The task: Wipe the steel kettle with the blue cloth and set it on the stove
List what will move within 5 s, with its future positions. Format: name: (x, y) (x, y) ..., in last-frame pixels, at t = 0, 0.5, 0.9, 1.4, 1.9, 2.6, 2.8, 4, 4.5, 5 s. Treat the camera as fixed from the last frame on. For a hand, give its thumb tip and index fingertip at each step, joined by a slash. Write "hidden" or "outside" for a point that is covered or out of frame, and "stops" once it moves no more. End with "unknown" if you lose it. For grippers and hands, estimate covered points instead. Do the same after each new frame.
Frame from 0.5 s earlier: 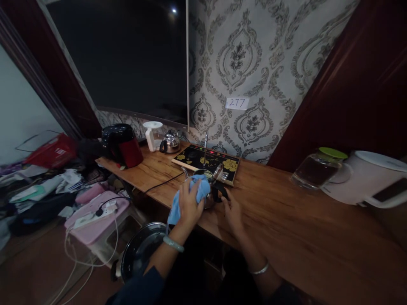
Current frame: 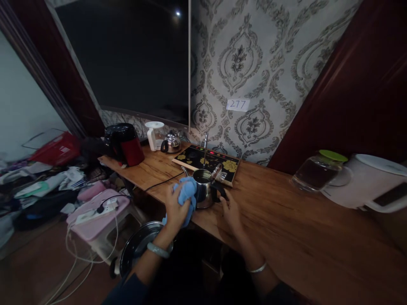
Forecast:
blue cloth: (185, 197) (197, 214) (210, 231) (255, 236) (252, 236) (248, 223) (225, 196) (210, 202) (210, 209) (212, 208)
steel kettle with black handle and hinged lid: (203, 189) (205, 189) (200, 188) (201, 188) (201, 189) (201, 195) (200, 194) (196, 194) (196, 189) (196, 194)
right hand: (221, 195)/(218, 189) (220, 195)/(216, 191) (230, 218)/(233, 201) (267, 219)/(268, 214) (265, 221)/(266, 216) (252, 201)/(254, 190) (223, 180)/(220, 167) (205, 205)/(202, 190) (208, 215)/(201, 197) (213, 207)/(208, 189)

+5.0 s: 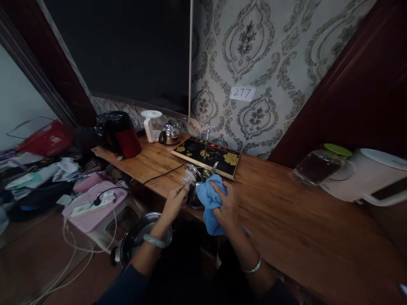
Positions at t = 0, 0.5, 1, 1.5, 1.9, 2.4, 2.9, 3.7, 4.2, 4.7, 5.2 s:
blue cloth: (212, 202) (221, 191) (215, 195) (210, 199) (222, 217) (221, 203) (229, 193) (214, 183) (224, 216) (237, 227) (212, 205)
left hand: (191, 185)/(185, 196) (190, 185)/(186, 194) (190, 185)/(189, 194) (191, 186)/(190, 192) (189, 187)/(188, 196) (189, 186)/(187, 195) (189, 186)/(188, 194) (188, 187)/(190, 190) (188, 186)/(189, 194) (189, 189)/(187, 195) (186, 200)/(184, 194)
right hand: (214, 201)/(209, 183) (215, 169)/(214, 161) (219, 181)/(215, 176) (211, 205)/(210, 191) (223, 218)/(213, 205) (218, 189)/(215, 181) (222, 171)/(221, 164) (206, 167)/(199, 162) (225, 202)/(219, 194) (243, 213)/(239, 200) (214, 205)/(201, 191)

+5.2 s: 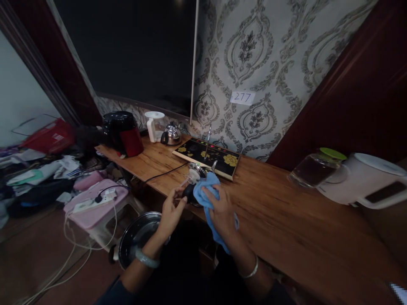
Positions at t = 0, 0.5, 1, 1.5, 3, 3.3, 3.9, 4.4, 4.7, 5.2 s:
blue cloth: (212, 203) (226, 230) (169, 222) (179, 212) (151, 158) stops
steel kettle with black handle and hinged lid: (198, 184) (202, 185) (202, 185) (203, 186) (203, 185) (204, 185) (216, 193) stops
left hand: (188, 197)/(185, 192) (179, 200)/(176, 203) (177, 206)/(174, 200) (185, 207)/(192, 189) (182, 181)/(184, 186) (190, 189)/(192, 196) (233, 220)/(241, 207) (200, 186)/(197, 181) (201, 181)/(197, 171) (199, 179)/(196, 174)
right hand: (214, 203)/(201, 188) (229, 221)/(221, 203) (200, 213)/(193, 201) (213, 192)/(212, 179) (202, 211)/(198, 204) (198, 210)/(194, 201) (235, 206)/(232, 202) (243, 199)/(246, 190) (240, 182)/(238, 175) (222, 176)/(220, 170)

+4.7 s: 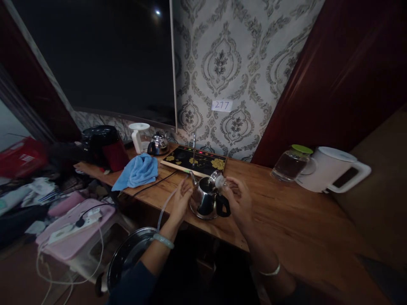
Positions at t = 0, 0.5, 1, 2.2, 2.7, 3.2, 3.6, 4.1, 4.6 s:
blue cloth: (138, 171) (138, 171) (138, 171) (138, 171) (138, 171) (132, 167) (194, 189) (196, 184) hidden
left hand: (191, 188)/(186, 179) (189, 188)/(186, 182) (211, 188)/(209, 175) (177, 190)/(175, 181) (147, 166)/(136, 159) (130, 165)/(128, 163) (195, 188)/(182, 178) (193, 177)/(188, 172) unknown
right hand: (226, 186)/(225, 179) (210, 181)/(208, 175) (224, 198)/(222, 189) (227, 197)/(227, 205) (227, 199)/(224, 203) (227, 197)/(227, 206) stops

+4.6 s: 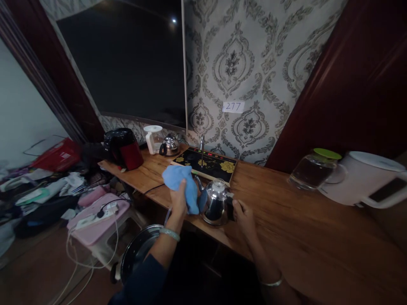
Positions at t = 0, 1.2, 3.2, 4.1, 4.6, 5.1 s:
blue cloth: hidden (177, 169) (193, 201) (193, 183) (198, 184) (201, 185)

